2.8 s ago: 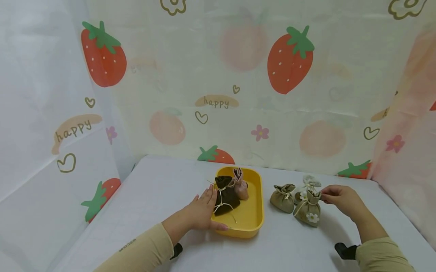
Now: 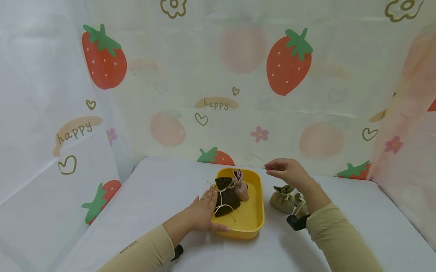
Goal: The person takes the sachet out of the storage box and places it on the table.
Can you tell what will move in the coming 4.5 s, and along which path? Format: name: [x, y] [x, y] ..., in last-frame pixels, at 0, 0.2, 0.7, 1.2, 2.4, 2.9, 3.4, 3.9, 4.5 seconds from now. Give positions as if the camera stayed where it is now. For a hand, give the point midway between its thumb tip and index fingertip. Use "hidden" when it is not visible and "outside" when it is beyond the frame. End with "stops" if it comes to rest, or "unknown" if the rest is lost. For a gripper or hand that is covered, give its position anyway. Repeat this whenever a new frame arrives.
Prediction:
pink sachet: [240, 188] [240, 188] [240, 188] [240, 188] [242, 188] [242, 188] [242, 188] [244, 187] [249, 181]
right hand: [260, 167] [254, 167] [241, 167] [237, 165] [239, 176] [240, 176] [238, 174] [241, 170] [248, 165]

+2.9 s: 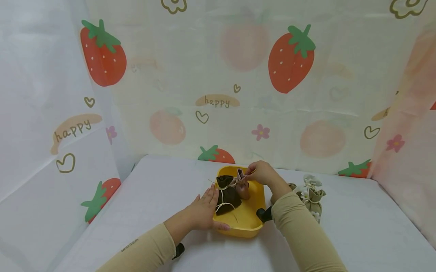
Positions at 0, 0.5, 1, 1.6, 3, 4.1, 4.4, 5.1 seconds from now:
pink sachet: [243, 187] [243, 187] [245, 186] [251, 180] [278, 189] [284, 210] [284, 214] [284, 216]
right hand: [241, 175] [239, 173] [242, 169] [249, 164] [276, 171] [283, 190] [282, 195] [281, 194]

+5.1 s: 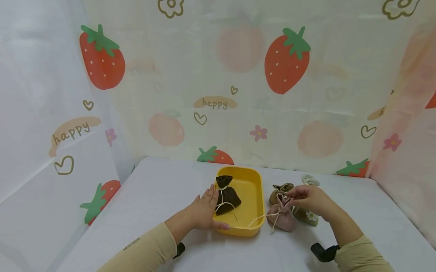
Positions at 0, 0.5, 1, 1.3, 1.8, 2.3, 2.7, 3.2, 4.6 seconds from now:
right hand: [279, 194] [283, 190] [275, 180] [266, 175] [255, 171] [241, 169] [232, 169] [227, 173] [227, 181]

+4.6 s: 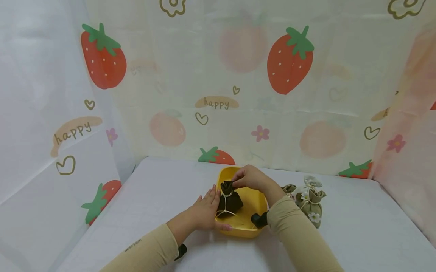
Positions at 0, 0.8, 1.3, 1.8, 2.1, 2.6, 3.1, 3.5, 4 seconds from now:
dark brown sachet: [230, 199] [237, 192] [244, 187] [257, 188] [270, 192] [294, 206] [312, 218] [315, 224] hidden
right hand: [229, 181] [237, 173] [245, 168] [258, 168] [271, 172] [297, 184] [314, 195] [316, 203] unknown

